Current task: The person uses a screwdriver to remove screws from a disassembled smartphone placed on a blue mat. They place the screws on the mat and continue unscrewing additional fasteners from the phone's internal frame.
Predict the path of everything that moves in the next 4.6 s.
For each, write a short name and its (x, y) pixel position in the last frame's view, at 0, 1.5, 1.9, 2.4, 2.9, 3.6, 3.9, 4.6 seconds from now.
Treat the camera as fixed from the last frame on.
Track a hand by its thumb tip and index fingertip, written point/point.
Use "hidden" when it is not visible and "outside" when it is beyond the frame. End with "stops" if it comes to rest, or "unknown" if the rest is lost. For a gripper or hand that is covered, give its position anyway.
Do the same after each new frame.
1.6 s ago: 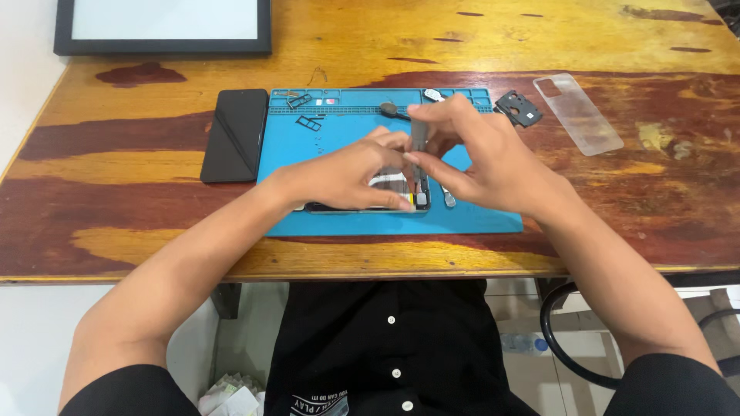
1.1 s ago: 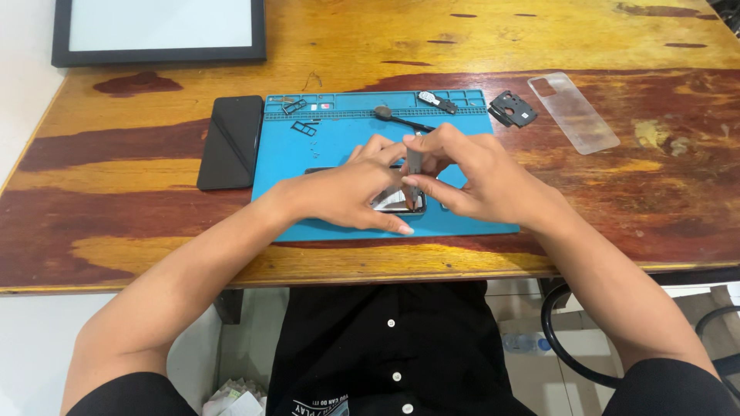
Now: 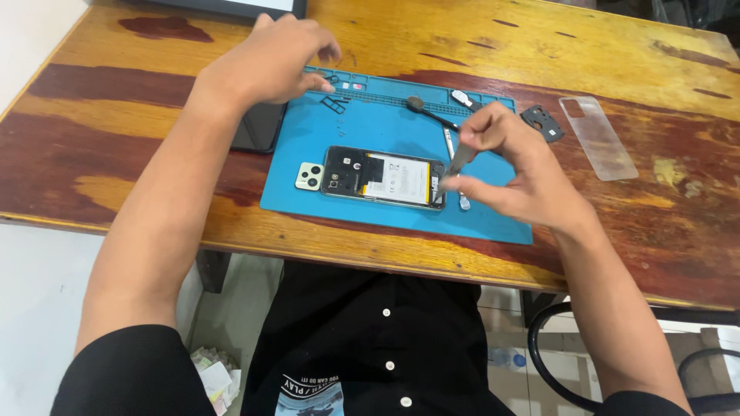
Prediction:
left hand: (330, 91)/(330, 59) (353, 79)/(345, 83) (395, 138)/(390, 133) (433, 111)/(429, 123) (426, 97)/(414, 117) stops
right hand: (453, 186)/(484, 159) (438, 170)/(470, 142) (457, 181)/(468, 141) (466, 175)/(481, 145) (463, 183)/(478, 142) (454, 178)/(480, 149) (457, 186)/(467, 160) (456, 180)/(464, 146)

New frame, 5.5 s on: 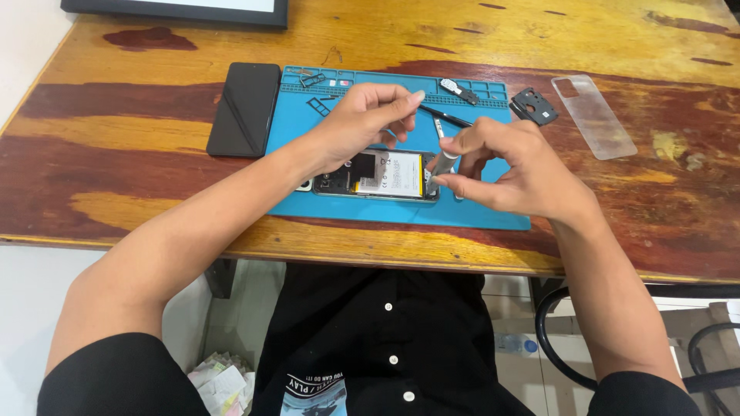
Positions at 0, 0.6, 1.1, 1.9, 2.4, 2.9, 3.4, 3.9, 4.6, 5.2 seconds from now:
gray precision screwdriver: (442, 166) (469, 118) (476, 116) (479, 110) (479, 107) (480, 107) (485, 106) (468, 113) (447, 129) (457, 122)
left hand: (418, 97)/(406, 125) (417, 94)/(405, 126) (416, 92)/(404, 125) (416, 92)/(405, 127) (414, 92)/(405, 127) (415, 91)/(406, 126) (428, 112)/(420, 127) (424, 128)/(429, 148) (424, 136)/(425, 159) (420, 137)/(420, 150)
right hand: (442, 182)/(451, 153) (471, 127)/(519, 116) (479, 124)/(526, 116) (479, 116)/(527, 110) (482, 112)/(533, 109) (484, 112)/(532, 110) (484, 110)/(535, 87) (464, 113)/(499, 96) (446, 129)/(465, 111) (459, 114)/(483, 97)

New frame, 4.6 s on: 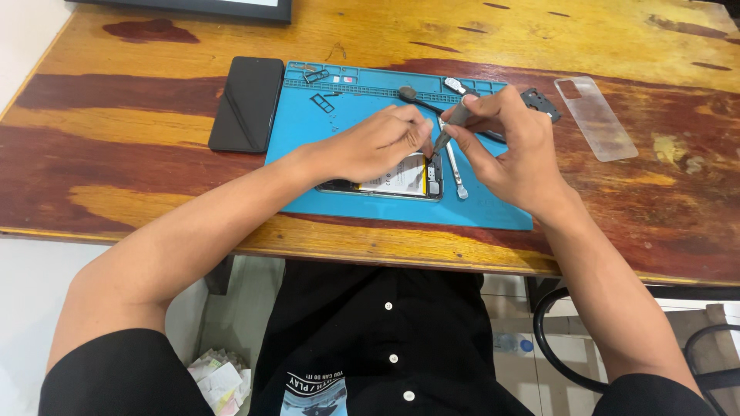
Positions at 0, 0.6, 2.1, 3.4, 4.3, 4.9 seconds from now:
gray precision screwdriver: (452, 126) (462, 119) (473, 125) (470, 169) (467, 153) (477, 129)
left hand: (429, 132)/(427, 156) (424, 134)/(422, 146) (427, 203)/(441, 183) (436, 213)/(440, 145) (433, 214)/(445, 154) (327, 68)/(328, 57)
right hand: (451, 125)/(471, 107) (464, 111)/(489, 94) (473, 108)/(499, 96) (449, 205)/(466, 178) (442, 190)/(472, 177) (456, 145)/(471, 139)

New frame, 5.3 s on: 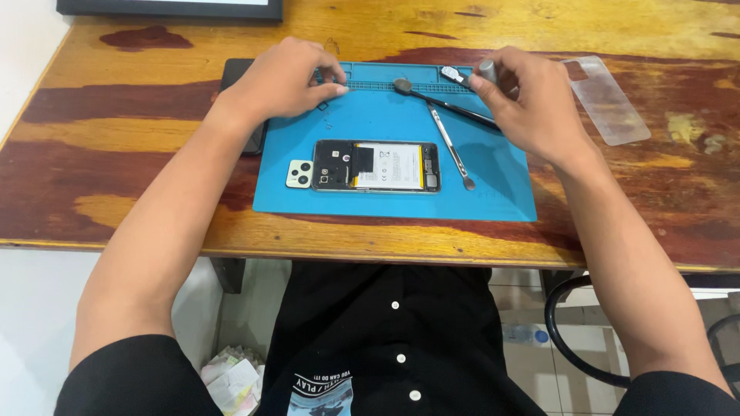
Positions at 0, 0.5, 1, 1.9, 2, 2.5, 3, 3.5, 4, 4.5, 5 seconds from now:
gray precision screwdriver: (486, 74) (489, 78) (478, 82) (481, 90) (483, 90) (477, 88) (450, 101) (448, 101) (452, 98) stops
left hand: (341, 94)/(339, 81) (423, 157)/(425, 145) (425, 139)/(416, 135) (416, 104)/(411, 117) (424, 120)/(419, 127) (400, 74)/(402, 90) (387, 55)/(392, 79) (390, 59)/(395, 86) (394, 63)/(397, 89) stops
right hand: (474, 80)/(482, 76) (477, 70)/(487, 66) (461, 86)/(471, 75) (475, 87)/(483, 70) (476, 87)/(485, 70) (483, 97)/(497, 81) (461, 116)/(477, 106) (455, 115)/(475, 108) (457, 110)/(483, 103) stops

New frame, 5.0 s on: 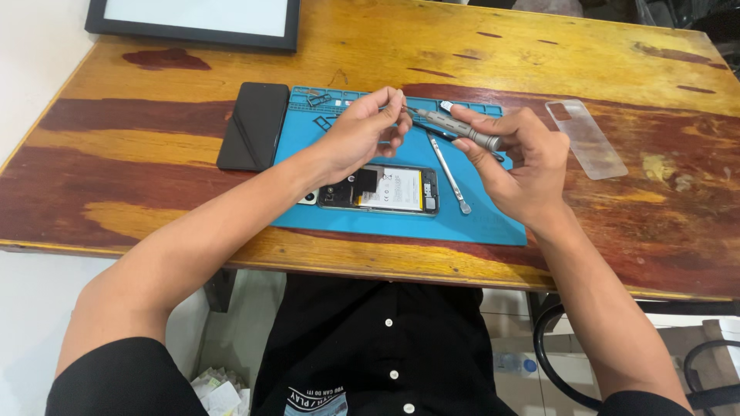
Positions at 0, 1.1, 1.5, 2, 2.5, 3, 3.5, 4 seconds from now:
gray precision screwdriver: (456, 127) (461, 126) (493, 115) (487, 128) (449, 155) (442, 165) (442, 170) (444, 174)
left hand: (400, 95)/(401, 116) (403, 103)/(403, 122) (425, 133)/(420, 141) (437, 169)/(441, 176) (421, 246)/(426, 210) (423, 242)/(425, 209) (421, 230)/(442, 175) (426, 219)/(435, 203)
right hand: (460, 138)/(480, 133) (463, 132)/(482, 120) (499, 106)/(546, 89) (488, 108)/(529, 96) (444, 149)/(466, 122) (437, 160)/(459, 135) (439, 167)/(461, 145) (443, 182)/(464, 154)

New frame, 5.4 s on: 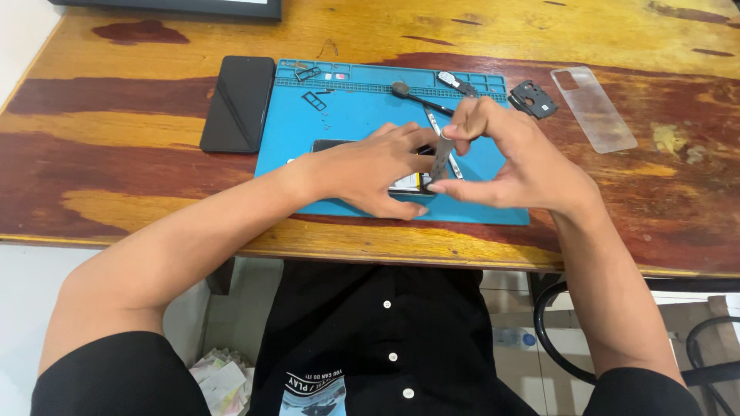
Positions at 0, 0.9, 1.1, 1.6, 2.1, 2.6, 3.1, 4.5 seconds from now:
gray precision screwdriver: (442, 156) (442, 153) (445, 158) (444, 152) (476, 111) (449, 149) (444, 150) (454, 147)
left hand: (419, 217)/(436, 177) (422, 204)/(432, 184) (422, 204)/(431, 183) (409, 221)/(433, 156) (410, 203)/(432, 190) (409, 204)/(433, 184) (416, 203)/(435, 175) (331, 132)/(332, 124)
right hand: (439, 190)/(467, 142) (438, 176)/(464, 143) (442, 174)/(470, 146) (441, 175)/(466, 143) (460, 118)/(502, 87) (446, 155)/(469, 127) (442, 155)/(471, 134) (449, 147)/(461, 115)

